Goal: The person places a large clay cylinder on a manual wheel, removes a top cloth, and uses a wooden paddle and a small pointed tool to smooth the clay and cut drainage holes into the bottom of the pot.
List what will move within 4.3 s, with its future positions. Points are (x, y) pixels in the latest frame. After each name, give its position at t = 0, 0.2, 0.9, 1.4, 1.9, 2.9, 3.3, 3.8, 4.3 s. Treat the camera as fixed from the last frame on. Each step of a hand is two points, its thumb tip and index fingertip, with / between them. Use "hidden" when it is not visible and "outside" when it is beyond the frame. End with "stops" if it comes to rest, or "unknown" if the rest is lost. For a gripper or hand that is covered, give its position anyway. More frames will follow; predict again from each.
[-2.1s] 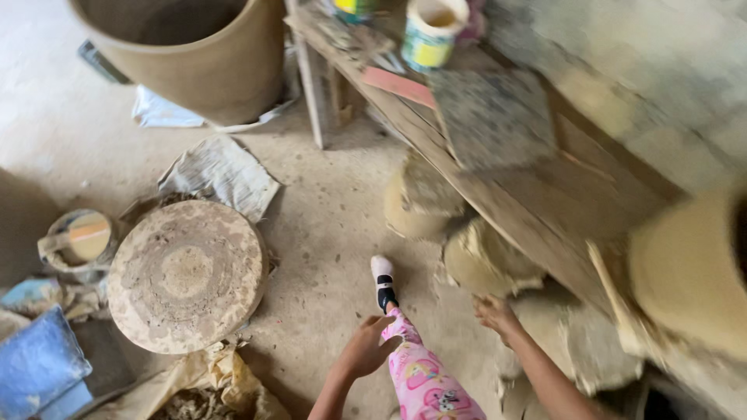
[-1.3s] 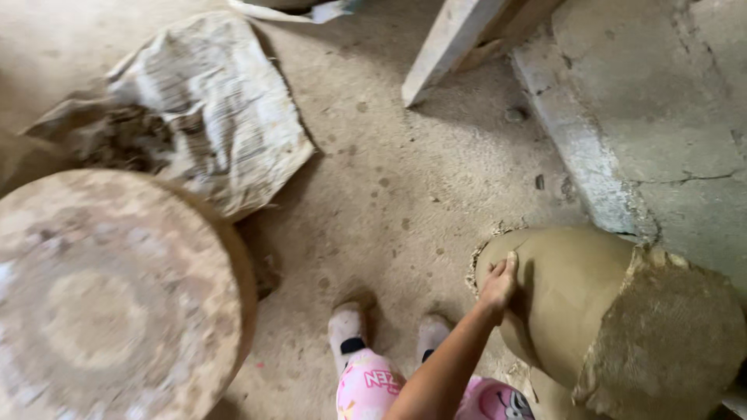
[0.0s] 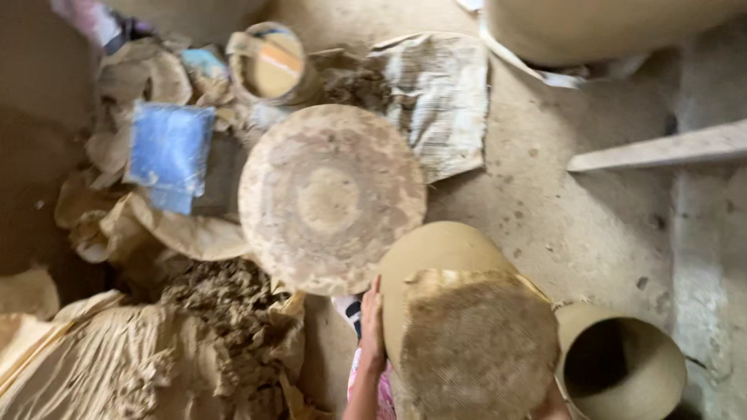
upside-down clay pot: (461, 315) (390, 292) (334, 210) (333, 220) (319, 194) (319, 235) stops
clay-stained burlap cloth: (479, 344) (162, 416) (86, 186) outside outside hidden hidden (102, 218) (143, 155)
left hand: (378, 293)/(377, 272) (321, 286)/(323, 264) (276, 214)/(287, 201) (319, 242)/(277, 224) (289, 234)/(249, 211) (251, 200)/(277, 165) (245, 210)/(267, 169) (226, 180)/(227, 229) (125, 70)/(122, 93)
right hand: (510, 272)/(497, 273) (481, 250)/(471, 253) (419, 192)/(411, 203) (367, 249)/(418, 227) (333, 233)/(385, 208) (288, 271)/(338, 248) (292, 276)/(330, 277) (170, 259)/(170, 232) (36, 182)/(24, 162)

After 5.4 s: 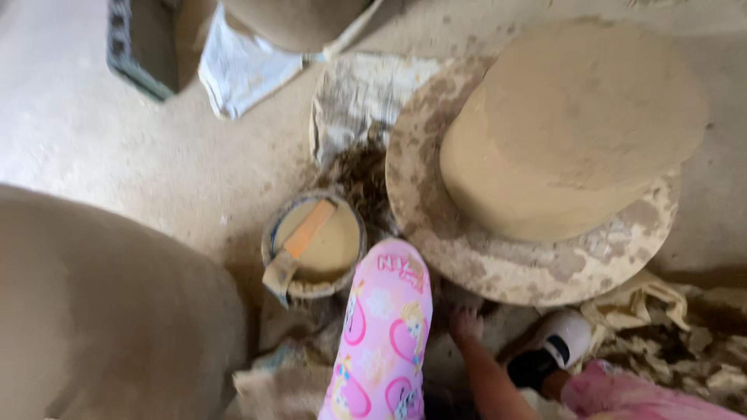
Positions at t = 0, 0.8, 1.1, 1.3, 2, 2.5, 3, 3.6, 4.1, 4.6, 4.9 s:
upside-down clay pot: (572, 131) (572, 131) (610, 173) (598, 165) (613, 145) (619, 149) (618, 144) (617, 159) (608, 147) (618, 161) (611, 153)
round manual pottery wheel: (531, 187) (531, 187) (531, 187) (531, 187) (567, 206) (573, 214) (576, 210) (573, 221) (568, 212) (576, 222) (576, 217)
small pointed knife: hidden outside (652, 202) (630, 185) (648, 159) (613, 165) (606, 164) (600, 171) (594, 171) (615, 182) (609, 173)
left hand: (239, 398)/(220, 388) (547, 242)/(595, 156) (557, 239)/(596, 156) (557, 233)/(590, 153) (589, 207)/(603, 130) (597, 208)/(609, 128) (629, 190)/(611, 112) (608, 204)/(621, 131) (623, 186)/(618, 117) (601, 214)/(615, 129) (597, 198)/(618, 126)
right hand: (450, 312)/(458, 302) outside (660, 208)/(644, 205) (629, 203)/(635, 201) (662, 165)/(648, 167) (620, 182)/(622, 186) (609, 176)/(618, 180) (603, 191)/(594, 195) (590, 192)/(589, 194) (616, 196)/(592, 201) (616, 185)/(607, 192)

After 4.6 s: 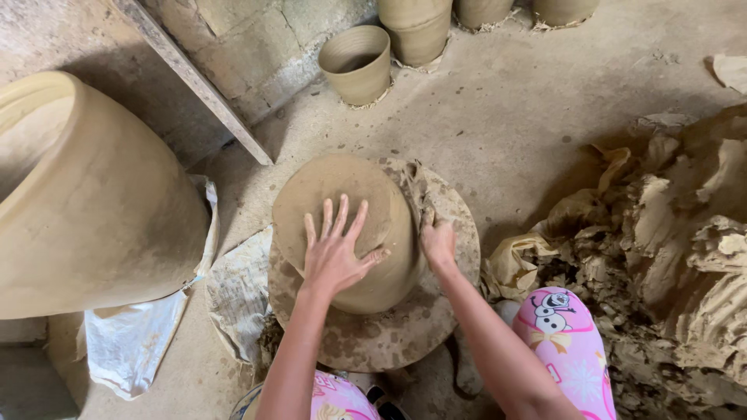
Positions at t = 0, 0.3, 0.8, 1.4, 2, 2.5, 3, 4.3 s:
small pointed knife: (420, 209) (410, 208) (404, 215) (406, 208) (407, 213) (414, 208) (403, 214) (401, 215)
left hand: (393, 247)/(367, 198) (389, 238)/(369, 195) (395, 220)/(364, 187) (387, 231)/(365, 191) (393, 217)/(364, 187) (388, 232)/(358, 188) stops
right hand: (425, 218)/(421, 227) (416, 213)/(422, 217) (410, 227)/(409, 222) (412, 222)/(422, 229) (411, 229)/(421, 221) (418, 217)/(417, 233) (408, 231)/(416, 220) (406, 226)/(405, 227)

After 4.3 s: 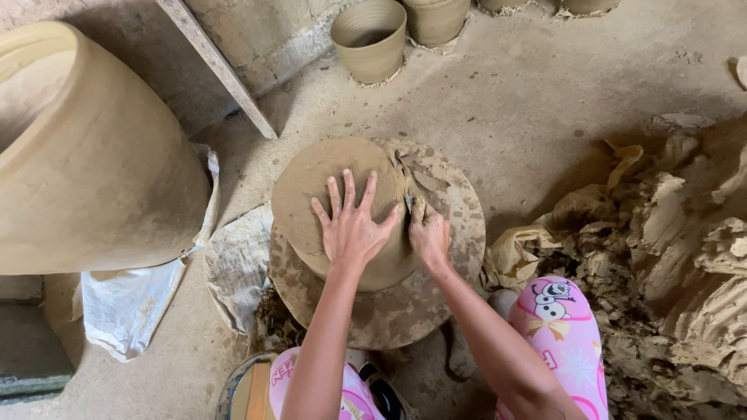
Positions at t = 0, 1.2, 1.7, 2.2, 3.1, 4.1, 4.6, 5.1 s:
upside-down clay pot: (344, 212) (345, 217) (350, 219) (345, 216) (344, 219) (347, 224) stops
small pointed knife: (410, 201) (409, 203) (424, 203) (411, 205) (410, 204) (415, 204) (391, 206) (417, 202)
left hand: (400, 210)/(373, 174) (400, 212)/(373, 176) (396, 228)/(369, 178) (396, 222)/(371, 181) (394, 228)/(374, 186) (400, 230)/(372, 187) (409, 221)/(364, 181) (397, 236)/(372, 190)
right hand: (414, 212)/(412, 213) (415, 216)/(418, 210) (429, 216)/(427, 225) (413, 224)/(423, 213) (415, 221)/(420, 211) (419, 209)/(426, 215) (413, 231)/(420, 219) (422, 215)/(435, 226)

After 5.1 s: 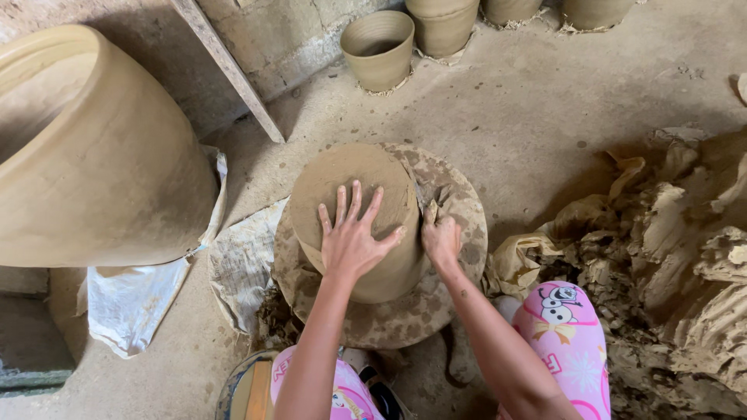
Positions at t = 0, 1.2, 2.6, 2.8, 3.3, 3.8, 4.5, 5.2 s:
small pointed knife: (423, 203) (427, 206) (422, 217) (400, 205) (428, 201) (401, 205) (427, 209) (434, 205)
left hand: (404, 232)/(381, 188) (408, 235)/(383, 190) (414, 219)/(378, 180) (417, 212)/(376, 177) (408, 230)/(382, 186) (412, 220)/(376, 181) (410, 220)/(379, 180) (409, 229)/(385, 183)
right hand: (427, 215)/(439, 227) (432, 214)/(437, 218) (427, 227)/(429, 228) (422, 230)/(423, 226) (435, 218)/(443, 226) (420, 228)/(423, 220) (429, 228)/(439, 220) (439, 215)/(446, 225)

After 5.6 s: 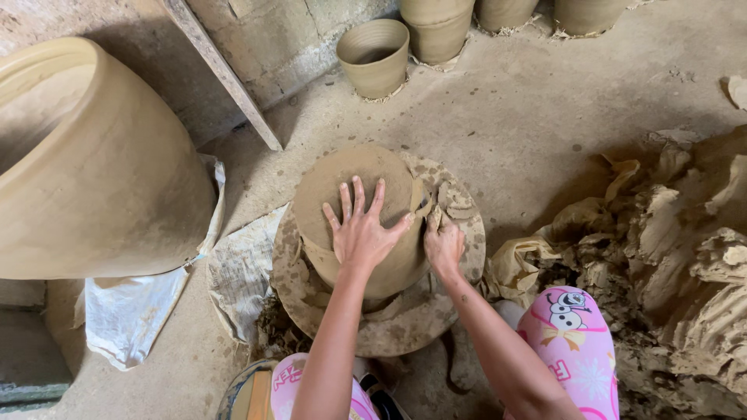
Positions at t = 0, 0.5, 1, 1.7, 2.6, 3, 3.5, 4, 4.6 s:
upside-down clay pot: (361, 219) (359, 221) (359, 219) (371, 225) (377, 206) (376, 202) stops
round manual pottery wheel: (378, 254) (378, 255) (379, 254) (389, 245) (389, 245) (389, 245) (389, 245) (395, 233) (394, 237)
small pointed knife: (430, 211) (437, 208) (421, 217) (388, 199) (426, 165) (431, 161) (432, 164) (413, 177) (394, 171)
left hand: (411, 219)/(381, 180) (405, 236)/(379, 182) (408, 222)/(382, 182) (384, 218)/(385, 186) (358, 261)/(333, 245) (283, 272)/(266, 251) (331, 275)/(327, 243) (339, 293)/(334, 274) (328, 297)/(329, 261)
right hand: (428, 222)/(445, 224) (443, 211)/(440, 224) (425, 222)/(432, 213) (417, 203)/(415, 197) (412, 221)/(431, 177) (418, 218)/(436, 179) (415, 222)/(434, 182) (395, 224)/(418, 194) (419, 234)/(412, 168)

